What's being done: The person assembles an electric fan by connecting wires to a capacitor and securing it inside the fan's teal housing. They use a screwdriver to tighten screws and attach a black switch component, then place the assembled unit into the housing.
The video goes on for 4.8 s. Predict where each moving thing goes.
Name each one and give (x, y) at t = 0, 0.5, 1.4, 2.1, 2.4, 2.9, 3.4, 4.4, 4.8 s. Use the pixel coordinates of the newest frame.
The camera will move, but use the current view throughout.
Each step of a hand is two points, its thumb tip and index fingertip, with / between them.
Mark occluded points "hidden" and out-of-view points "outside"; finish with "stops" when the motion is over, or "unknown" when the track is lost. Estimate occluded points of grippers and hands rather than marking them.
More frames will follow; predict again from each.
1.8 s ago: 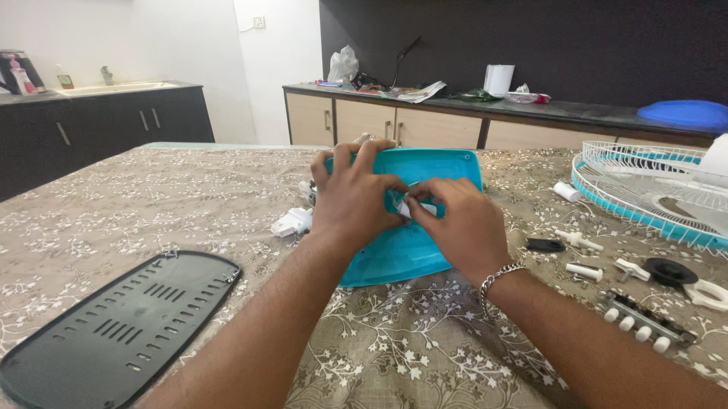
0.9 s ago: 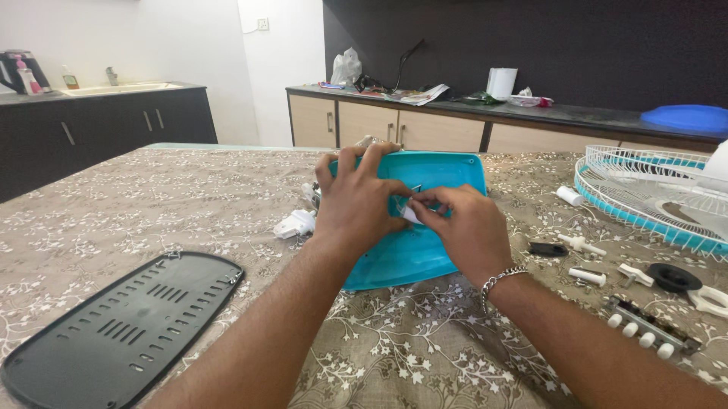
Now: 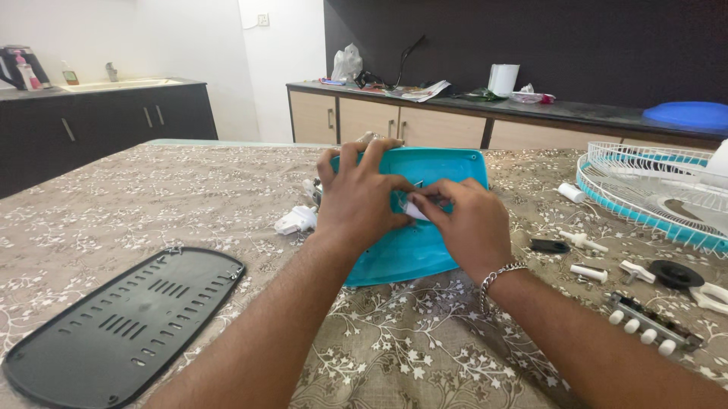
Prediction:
green screwdriver: hidden hidden hidden hidden hidden hidden (523, 273) (520, 150) (445, 206)
right hand: (412, 200)/(423, 195) (418, 205)/(423, 197) (412, 203)/(424, 200) (415, 203)/(421, 196) (414, 205)/(427, 205) (412, 204)/(426, 206) (486, 181)/(504, 201) (514, 154)/(519, 142) (431, 216)/(452, 198)

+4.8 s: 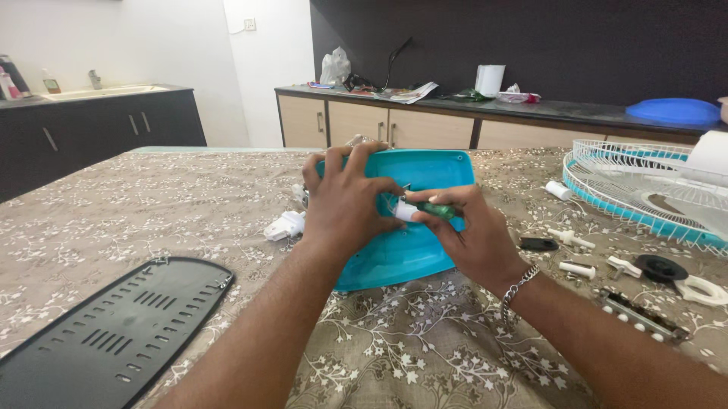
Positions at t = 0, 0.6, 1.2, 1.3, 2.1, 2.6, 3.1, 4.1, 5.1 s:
right hand: (421, 219)/(441, 200) (422, 224)/(436, 205) (418, 229)/(427, 209) (420, 226)/(430, 206) (422, 225)/(432, 206) (427, 217)/(414, 190) (412, 231)/(401, 212) (418, 216)/(408, 184) (408, 214)/(397, 195)

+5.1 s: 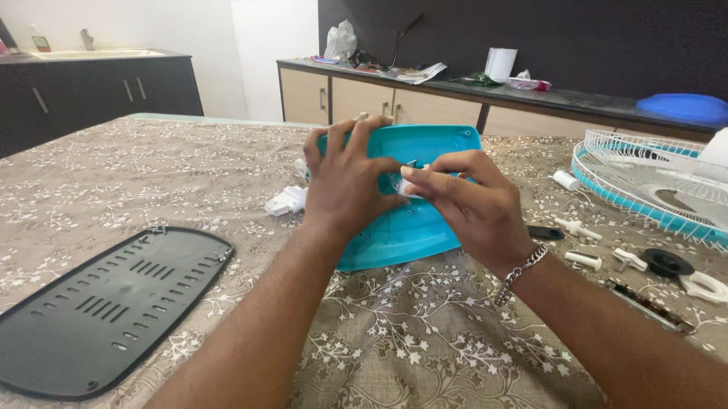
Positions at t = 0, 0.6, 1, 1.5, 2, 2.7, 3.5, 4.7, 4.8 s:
green screwdriver: hidden hidden (419, 176) (423, 177) (433, 179) (447, 181) (443, 191) hidden hidden
right hand: (418, 192)/(409, 170) (414, 204)/(407, 183) (428, 191)/(429, 185) (428, 193)/(425, 161) (416, 188)/(423, 168) (433, 189)/(440, 173) (427, 201)/(434, 184) (431, 198)/(429, 189) (428, 198)/(428, 188)

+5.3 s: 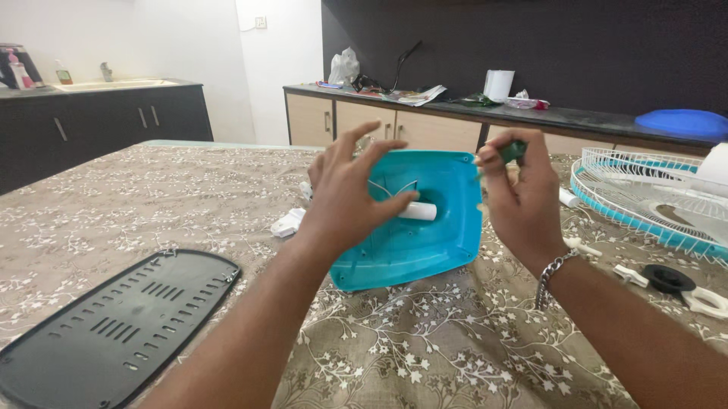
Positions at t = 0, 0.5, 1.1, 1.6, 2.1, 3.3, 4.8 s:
green screwdriver: (500, 157) (494, 208) (555, 234) (557, 271) (535, 286) stops
black switch with white buttons: (643, 320) (643, 320) (643, 320) (643, 320) (643, 320) (433, 216) (379, 223)
left hand: (409, 199)/(397, 144) (347, 226)/(342, 217) (300, 115)/(312, 130) unknown
right hand: (483, 151)/(493, 147) (463, 209)/(482, 209) (541, 195)/(532, 222) (525, 263)/(533, 241) (574, 269)/(599, 276) (447, 199)/(427, 210) (454, 197)/(481, 200)

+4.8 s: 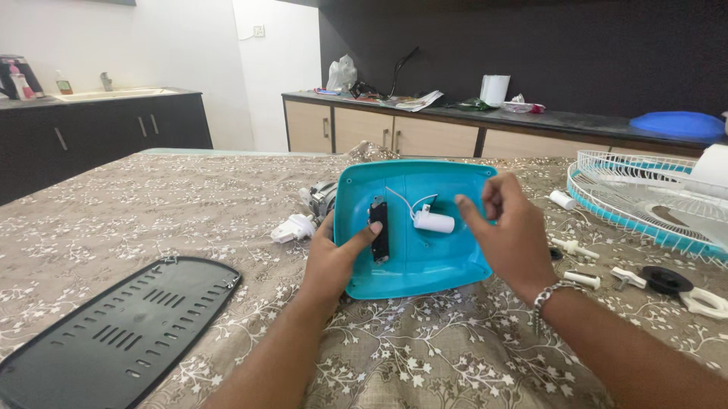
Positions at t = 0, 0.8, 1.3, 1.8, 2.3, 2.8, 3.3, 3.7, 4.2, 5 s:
right hand: (452, 203)/(478, 206) (400, 274)/(409, 261) (378, 254)/(393, 260) (377, 264)/(392, 269) (381, 268)/(391, 271) (393, 252)/(406, 260) (414, 243)/(426, 254) (453, 209)/(501, 187) (511, 187)/(497, 208) (566, 232)/(571, 242)

